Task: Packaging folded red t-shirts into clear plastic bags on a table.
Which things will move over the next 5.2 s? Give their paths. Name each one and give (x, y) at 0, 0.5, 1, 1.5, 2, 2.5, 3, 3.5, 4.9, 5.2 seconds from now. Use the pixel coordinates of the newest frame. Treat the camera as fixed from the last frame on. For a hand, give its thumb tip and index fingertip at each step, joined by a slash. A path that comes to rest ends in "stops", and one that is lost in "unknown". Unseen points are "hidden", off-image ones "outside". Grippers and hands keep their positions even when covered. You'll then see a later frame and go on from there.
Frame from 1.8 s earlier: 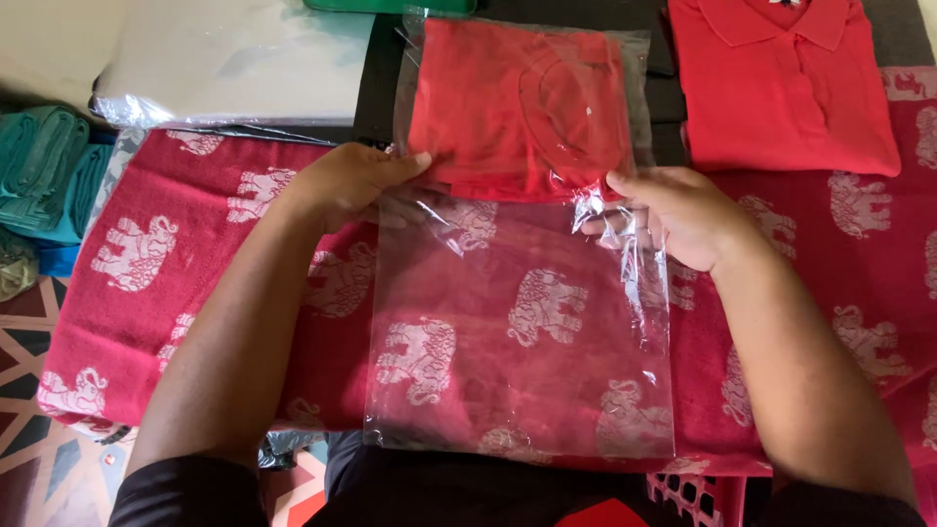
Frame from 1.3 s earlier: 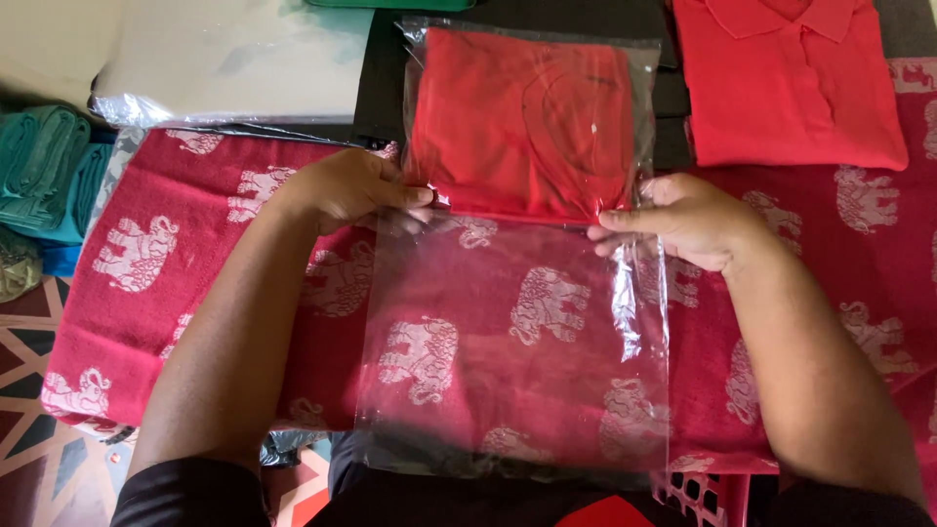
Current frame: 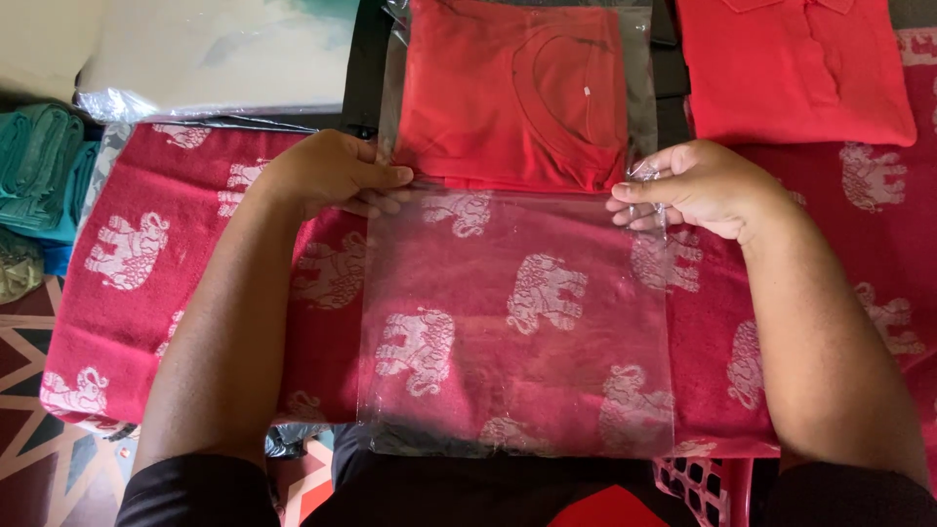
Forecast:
folded red t-shirt in clear plastic bag: (515, 114) (515, 118) (517, 113) (539, 222) (524, 219) (514, 198) (576, 57) (518, 103) (520, 107) (522, 98)
left hand: (412, 175)/(407, 185) (405, 179)/(405, 184) (387, 137)/(392, 144) (347, 104)/(360, 123) (382, 78)/(428, 134) (433, 92)/(432, 118) (386, 100)/(399, 112) (390, 263)/(400, 250) (520, 96)/(505, 21) (523, 88)/(508, 35)
right hand: (618, 196)/(612, 195) (620, 201)/(610, 205) (648, 159)/(639, 156) (761, 143)/(734, 149) (641, 123)/(619, 136) (632, 120)/(611, 138) (716, 102)/(697, 103) (668, 287)/(669, 193) (522, 111)/(541, 31) (525, 102)/(536, 38)

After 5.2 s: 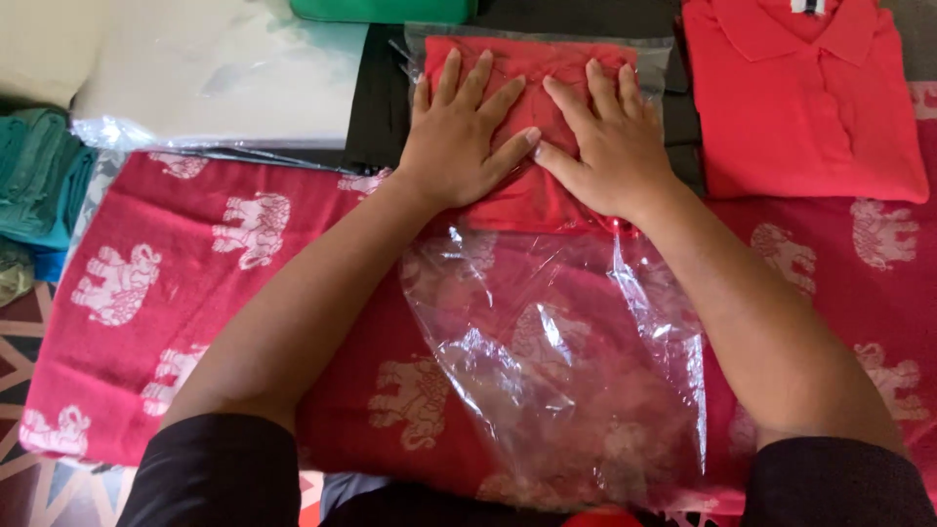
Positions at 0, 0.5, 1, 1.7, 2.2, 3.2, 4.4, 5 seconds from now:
folded red t-shirt in clear plastic bag: (533, 143) (527, 161) (527, 172) (524, 241) (522, 234) (524, 350) (519, 318) (527, 221)
left hand: (535, 135)/(519, 78) (405, 391)/(451, 309) (426, 385)/(436, 360) (375, 520)/(405, 498) (385, 121)/(383, 156) (431, 259)/(399, 274) (404, 205)/(394, 245) (388, 339)/(411, 329)
right hand: (536, 147)/(548, 81) (670, 263)/(612, 252) (656, 372)/(637, 355) outside/(660, 524) (714, 121)/(709, 119) (612, 243)/(605, 239) (646, 226)/(637, 212) (665, 341)/(640, 333)

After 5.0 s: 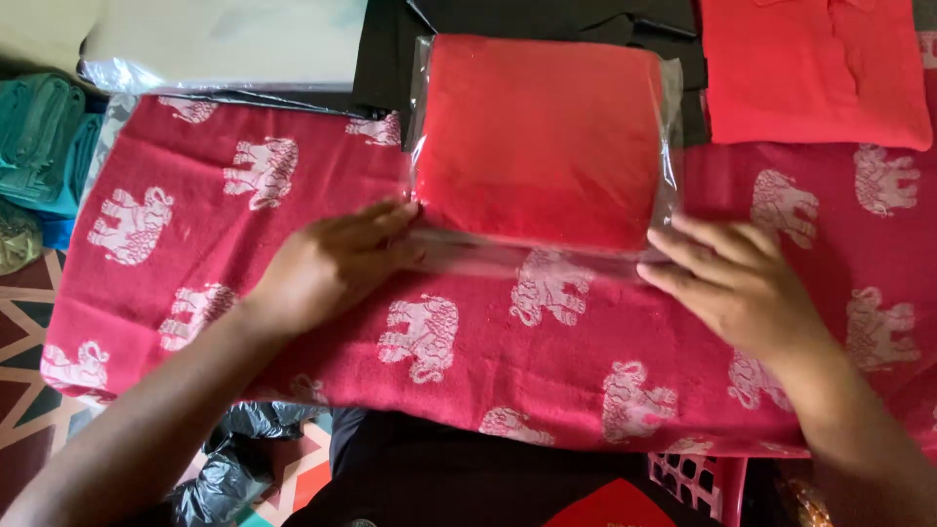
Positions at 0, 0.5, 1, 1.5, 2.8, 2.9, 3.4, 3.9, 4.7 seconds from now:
left hand: (397, 259)/(421, 250) (436, 235)/(394, 185) (404, 246)/(392, 243) (402, 254)/(400, 273) (545, 149)/(536, 68) (545, 149)/(533, 71) (542, 138)/(529, 69) (542, 136)/(529, 71) (458, 285)/(401, 196)
right hand: (675, 275)/(650, 265) (638, 270)/(646, 218) (588, 247)/(578, 182) (577, 264)/(568, 176) (538, 168)/(557, 82) (539, 166)/(556, 83) (535, 154)/(547, 75) (537, 153)/(544, 80) (488, 243)/(451, 198)

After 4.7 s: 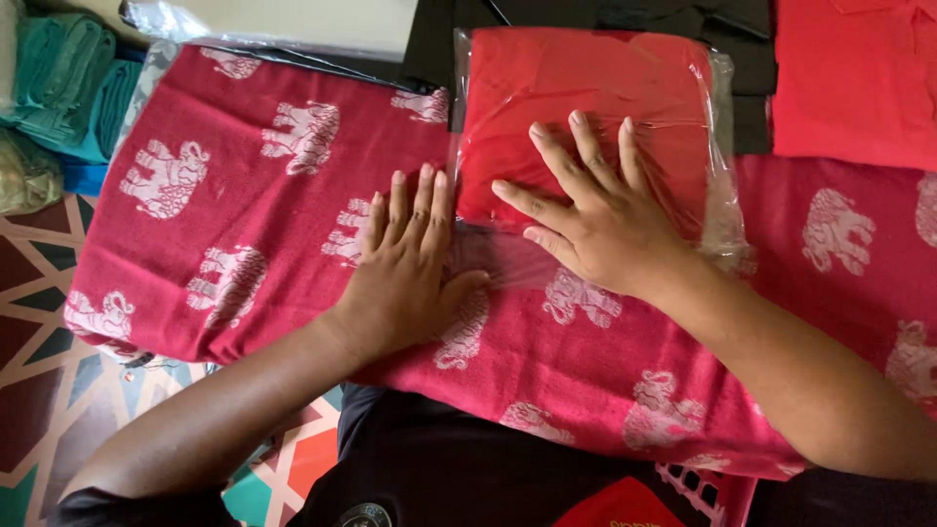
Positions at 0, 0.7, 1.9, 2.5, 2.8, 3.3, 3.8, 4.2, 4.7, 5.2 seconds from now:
folded red t-shirt in clear plastic bag: (586, 139) (577, 124) (571, 212) (566, 198) (560, 206) (571, 135) (576, 80) (575, 100) (598, 72) (606, 93)
left hand: (489, 274)/(443, 177) (461, 214)/(424, 207) (413, 203)/(401, 215) (379, 196)/(370, 223) (382, 214)/(363, 236) (407, 188)/(409, 203) (515, 201)/(509, 182) (649, 309)/(674, 267) (633, 307)/(683, 270) (652, 334)/(684, 268)
right hand: (524, 235)/(496, 184) (570, 134)/(560, 79) (553, 53)/(566, 72) outside/(624, 7) (691, 154)/(689, 164) (647, 88)/(668, 49) (777, 38)/(765, 45) (713, 40)/(710, 64) outside/(749, 10) (587, 136)/(583, 83)

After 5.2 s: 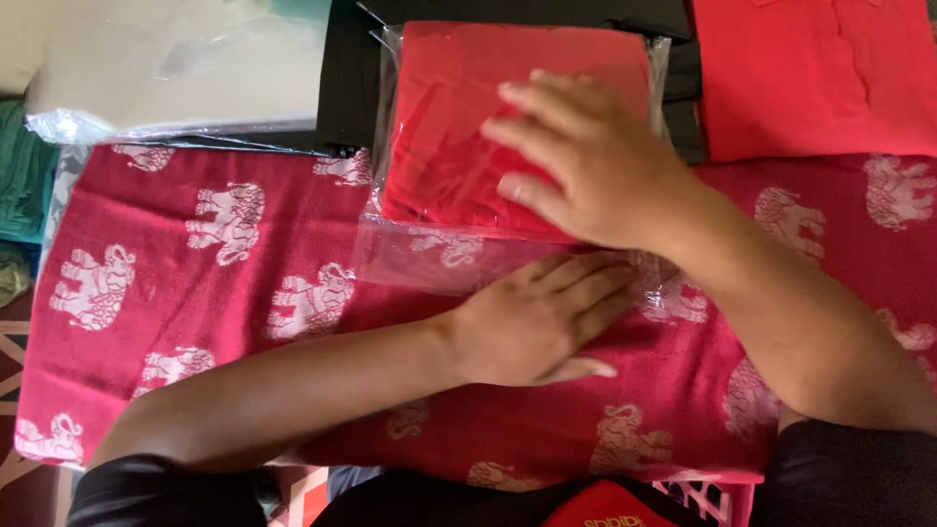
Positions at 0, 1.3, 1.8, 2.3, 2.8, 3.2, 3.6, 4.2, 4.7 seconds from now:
folded red t-shirt in clear plastic bag: (515, 138) (495, 122) (487, 109) (496, 131) (492, 134) (494, 141) (493, 135) (498, 132) (506, 131)
left hand: (612, 372)/(634, 292) (510, 133)/(516, 119) (510, 131)/(517, 119) (352, 140)/(332, 165) (343, 167)/(355, 161) (363, 164)/(358, 204) (358, 155)/(329, 155) (375, 187)/(374, 205) (385, 236)/(373, 208)
right hand: (510, 177)/(496, 123) (643, 80)/(637, 105) (633, 55)/(622, 61) (652, 136)/(658, 177) (640, 144)/(630, 138) (617, 168)/(620, 182) (628, 168)/(618, 176) (638, 188)/(621, 199) (643, 219)/(633, 213)

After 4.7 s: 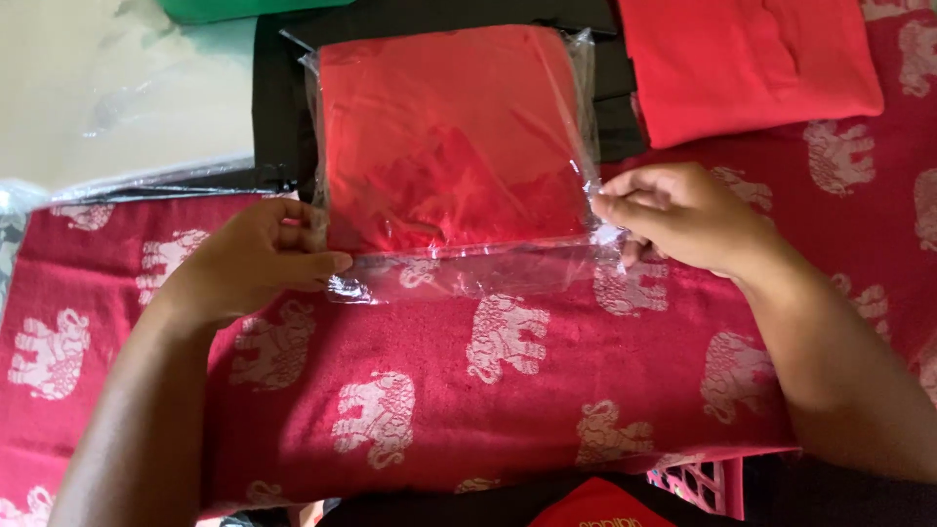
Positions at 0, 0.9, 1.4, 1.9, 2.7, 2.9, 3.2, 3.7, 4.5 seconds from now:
folded red t-shirt in clear plastic bag: (454, 143) (449, 149) (452, 151) (448, 154) (435, 151) (434, 156) (438, 151) (443, 129) (455, 135)
left hand: (345, 262)/(331, 234) (349, 248)/(325, 240) (381, 282)/(377, 275) (320, 266)/(322, 265) (306, 262)/(300, 252) (302, 271)/(299, 266) (305, 277)/(305, 266) (302, 212)/(308, 231) (327, 201)/(318, 177)
right hand: (601, 218)/(594, 211) (592, 269)/(627, 221) (555, 307)/(536, 247) (601, 252)/(584, 245) (594, 256)/(602, 237) (597, 260)/(594, 262) (600, 261)/(605, 254) (614, 198)/(612, 219) (608, 196)/(609, 209)

